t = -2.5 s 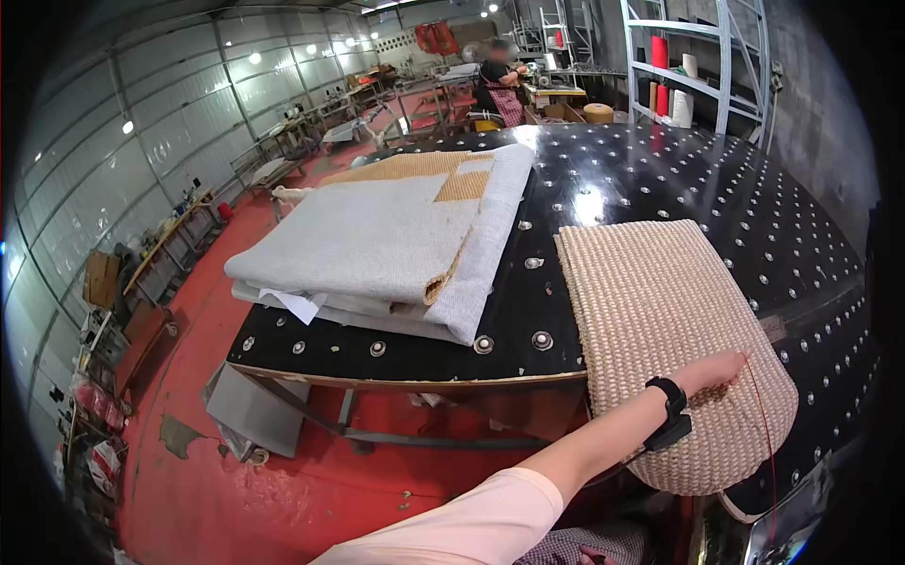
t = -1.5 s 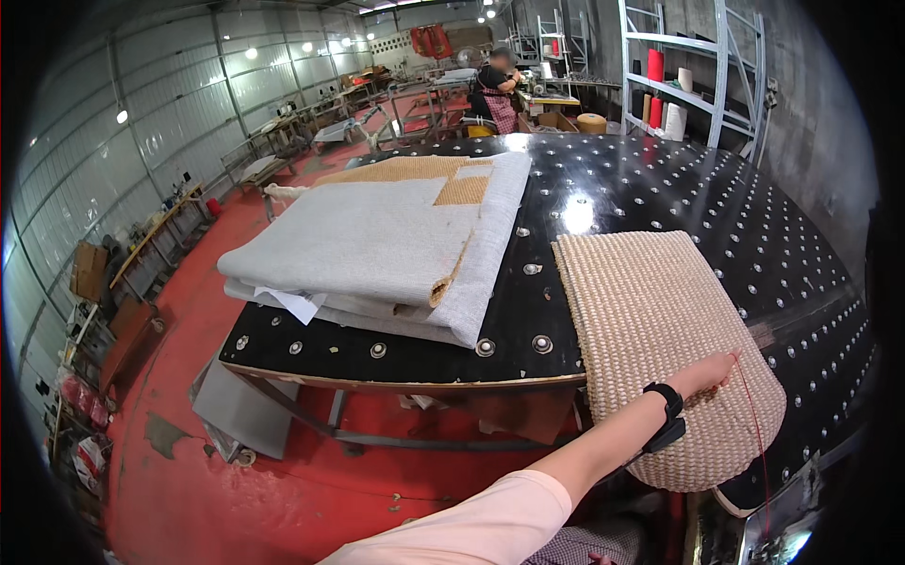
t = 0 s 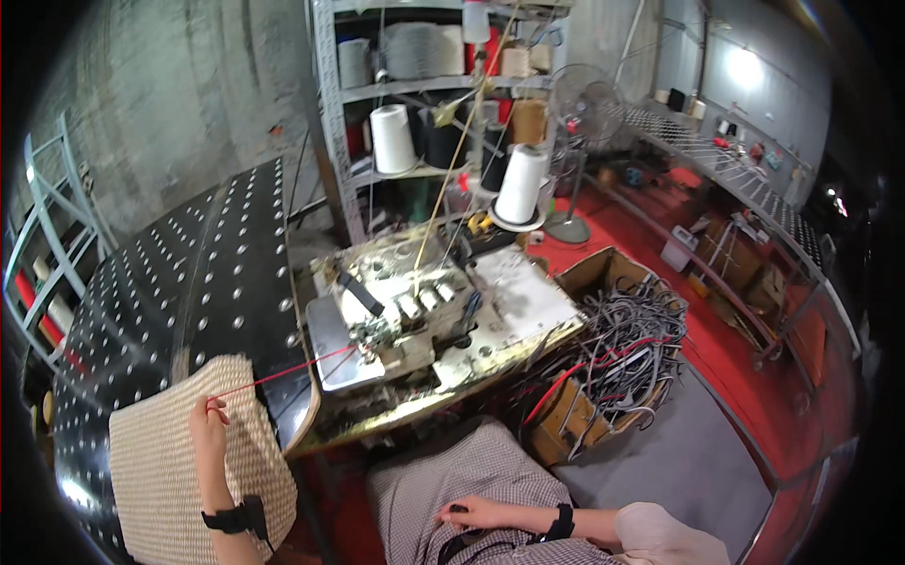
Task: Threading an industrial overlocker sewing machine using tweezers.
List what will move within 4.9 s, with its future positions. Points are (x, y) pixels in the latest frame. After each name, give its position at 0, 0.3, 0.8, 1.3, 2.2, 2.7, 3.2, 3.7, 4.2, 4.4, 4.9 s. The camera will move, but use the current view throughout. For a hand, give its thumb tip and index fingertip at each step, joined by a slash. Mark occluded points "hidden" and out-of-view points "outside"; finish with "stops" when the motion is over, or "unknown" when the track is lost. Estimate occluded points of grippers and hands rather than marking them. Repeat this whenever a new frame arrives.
red thread chain: (254, 383) (262, 375) (295, 377) (284, 374) (281, 369) (279, 368) (276, 367) (274, 368) (272, 367) (267, 365) (246, 361)
orange lighter: hidden hidden hidden hidden hidden hidden (448, 313) (441, 318) (427, 345) (436, 344) (446, 350)
left hand: (215, 401)/(218, 401) (210, 364)/(220, 354) (277, 388)/(277, 376) (270, 382)/(271, 381) (264, 379)/(265, 378) (261, 377)/(264, 376) (263, 377)/(266, 375) (263, 378)/(266, 374) (260, 378)/(263, 375) (253, 373)/(257, 372) (230, 367)/(233, 366)
right hand: (443, 517)/(436, 519) (451, 513)/(445, 514) (499, 453)/(493, 449) (491, 448)/(500, 444) (494, 447)/(500, 442) (485, 433)/(490, 433) (447, 309)/(451, 303) (439, 310)/(442, 308) (428, 342)/(424, 338) (431, 344)/(426, 336) (448, 331)/(443, 316)

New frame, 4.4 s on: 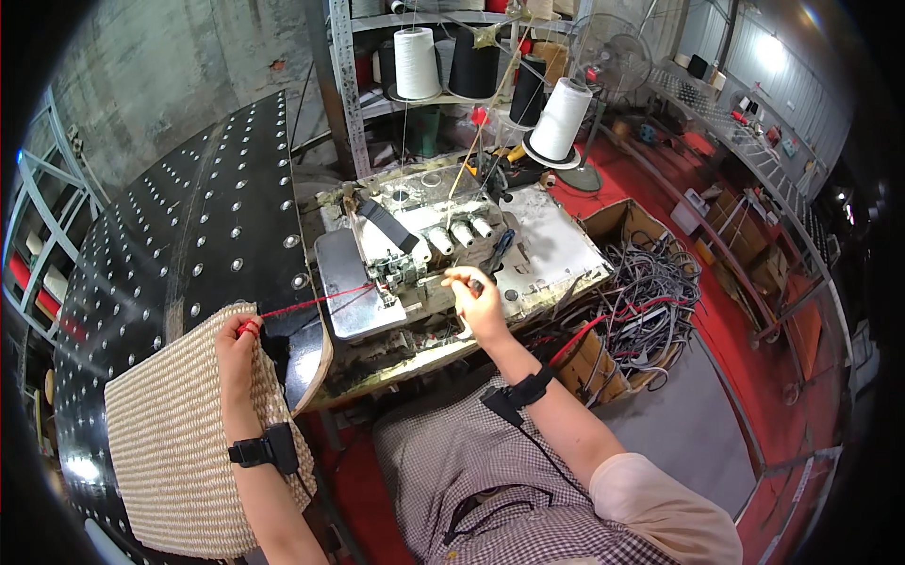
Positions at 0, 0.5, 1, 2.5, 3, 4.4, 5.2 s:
red thread chain: (269, 314) (244, 311) (241, 311) (248, 338) stops
metal tweezers: hidden hidden hidden hidden hidden (423, 297) (439, 279)
orange lighter: (472, 287) (487, 292) (496, 290) (543, 270) stops
left hand: (253, 323)/(257, 322) (226, 319)/(230, 317) (212, 320)/(218, 319) (193, 378)/(188, 351) (264, 417)/(268, 404) (288, 414)/(268, 391) (296, 387)/(285, 371)
right hand: (454, 285)/(448, 276) (474, 271)/(467, 255) (485, 269)/(480, 247) (533, 277)/(543, 256) (454, 148)/(467, 152) (408, 295)/(403, 275) (446, 273)/(433, 268)

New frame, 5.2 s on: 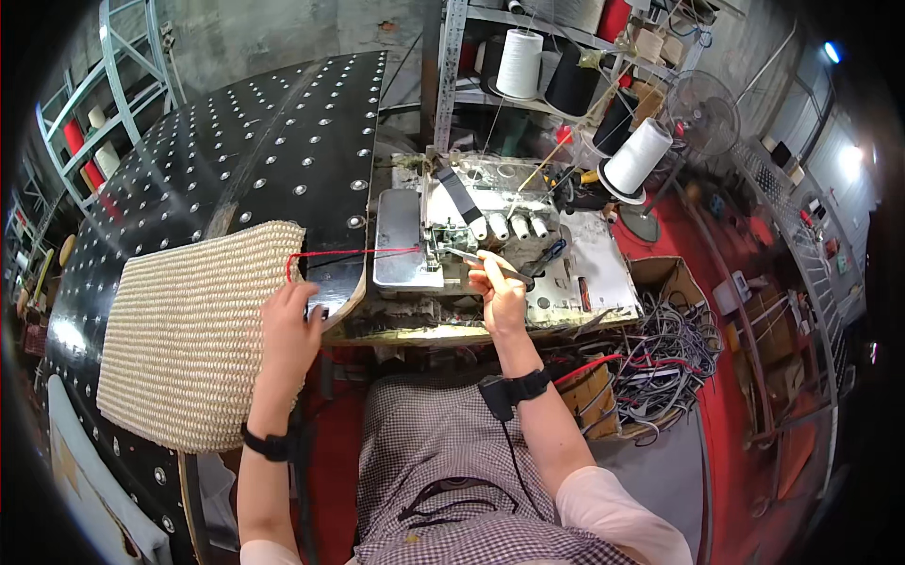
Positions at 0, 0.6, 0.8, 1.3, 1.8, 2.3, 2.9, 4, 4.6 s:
metal tweezers: (484, 263) (504, 275) (534, 299) (545, 306) (790, 416) (809, 466) (831, 369) hidden (591, 272)
white sewing thread: hidden (437, 265) (430, 280) (443, 297) (419, 317) (414, 310) (428, 310) (421, 316) (439, 312)
left hand: (318, 314)/(314, 295) (430, 278)/(426, 277) (432, 317)/(430, 316) (457, 332)/(462, 331) (426, 354)/(436, 355) (403, 345)/(407, 340) (429, 350)/(432, 354) (429, 369)/(428, 365) (444, 363)/(448, 359)
right hand: (492, 260)/(482, 252) (498, 273)/(486, 270) (526, 295)/(517, 292) (543, 295)/(528, 311) (756, 421)/(766, 394) unknown

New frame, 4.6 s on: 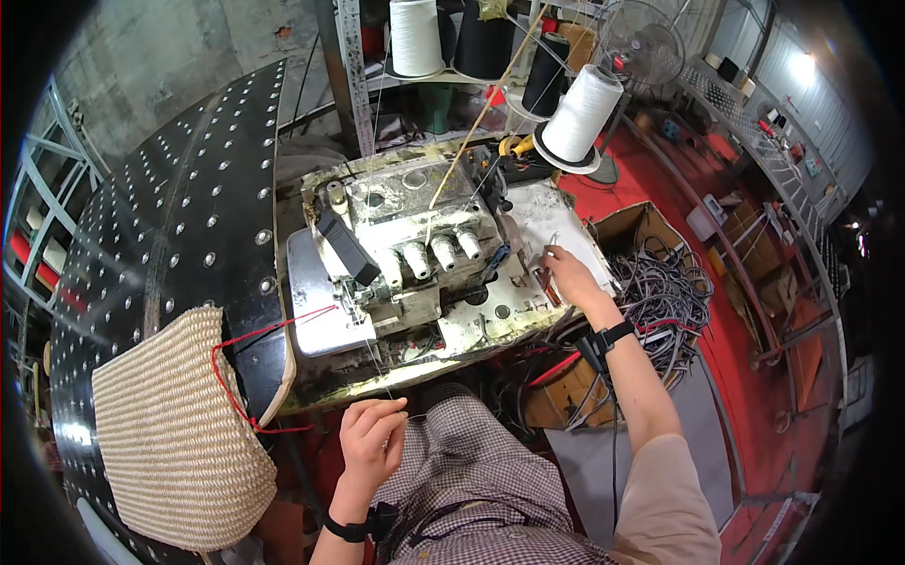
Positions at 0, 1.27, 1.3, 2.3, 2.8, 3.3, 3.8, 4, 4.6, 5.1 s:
blue thread snips: (496, 260) (454, 372) (450, 376) (393, 411) (397, 401) (449, 373) (404, 380) (407, 380) (491, 313) (498, 258)
white sewing thread: (378, 367) (377, 361) (378, 361) (368, 358) (369, 354) (365, 338) stops
left hand: (400, 421)/(402, 418) (397, 425)/(400, 428) (395, 425)/(398, 429) (357, 417)/(370, 425) (356, 415)/(367, 425) (348, 399)/(358, 411) (348, 395)/(358, 411) (347, 394)/(357, 413) (358, 398)/(368, 406) (355, 395)/(364, 406)
right hand: (550, 268)/(544, 258) (478, 377)/(470, 366) (473, 382)/(463, 367) (414, 413)/(391, 384) (423, 404)/(402, 382) (451, 383)/(447, 356) (415, 386)/(404, 364) (417, 384)/(406, 367) (505, 318)/(498, 305) (523, 258)/(526, 231)

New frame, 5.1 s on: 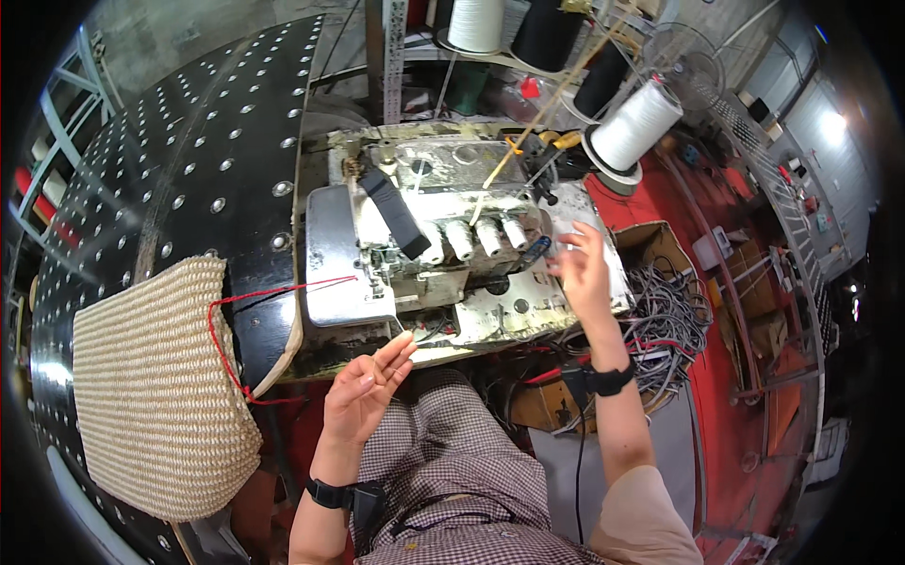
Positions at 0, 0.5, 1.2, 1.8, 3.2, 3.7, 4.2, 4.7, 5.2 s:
metal tweezers: (571, 261) (574, 258) (522, 266) (419, 282) hidden hidden hidden hidden (430, 293)
white sewing thread: (394, 316) (396, 321) hidden hidden hidden hidden hidden hidden (403, 279)
left hand: (372, 373)/(379, 385) (374, 380)/(381, 387) (390, 408)/(387, 403) (357, 409)/(353, 380) (343, 302)/(352, 280) (345, 302)/(352, 280) (341, 303)/(348, 283) (348, 298)/(355, 279) (333, 328)/(335, 306)
right hand: (559, 257)/(568, 230) (581, 259)/(575, 251) (418, 264)/(417, 197) (406, 286)/(397, 213) (565, 244)/(564, 251) (563, 220)/(561, 225) (576, 219)/(573, 221) (584, 214)/(581, 214) (420, 307)/(417, 284)

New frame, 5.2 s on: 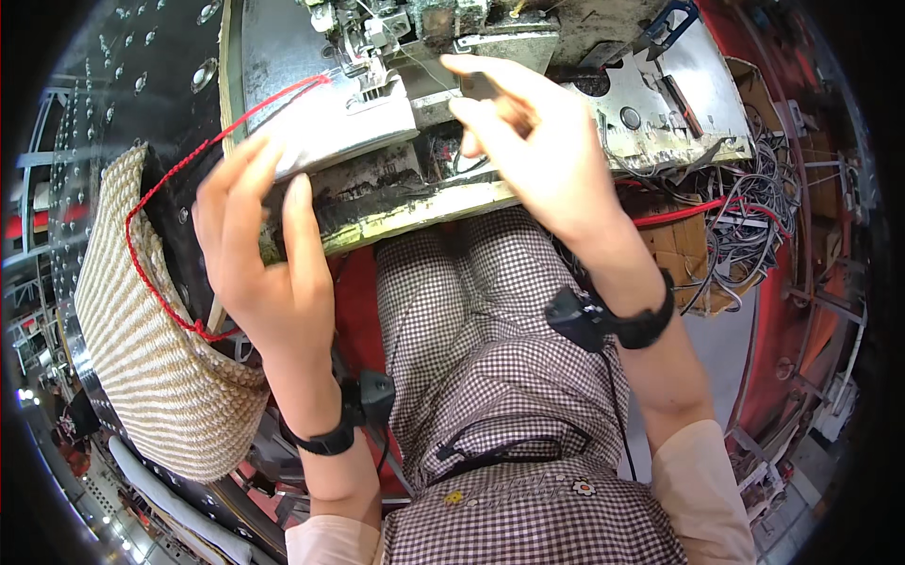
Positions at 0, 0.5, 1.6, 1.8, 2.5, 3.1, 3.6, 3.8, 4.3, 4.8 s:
metal tweezers: (478, 88) (475, 142) (616, 260) (622, 215) (588, 190) (537, 95) (524, 134) (527, 117) (526, 112) (532, 70)
white sewing thread: (421, 65) (413, 123) (395, 95) (391, 89) (376, 90) (358, 93) (370, 93) (355, 91) (366, 90) (379, 70)
left hand: (295, 186)/(283, 144) (338, 208)/(340, 152) (292, 209)/(331, 123) (321, 223)/(334, 129) (312, 192)/(341, 109) (335, 120)/(383, 103) (344, 129)/(383, 98) (348, 124)/(387, 92) (356, 117)/(398, 90) (410, 150)/(390, 96)
right hand: (463, 111)/(452, 73) (442, 163)/(455, 160) (755, 202)/(597, 179) (608, 238)/(587, 158) (519, 187)/(481, 123) (507, 99)/(469, 54) (570, 167)/(494, 89) (532, 148)/(491, 57) (519, 111)/(485, 60) (475, 52)/(444, 23)

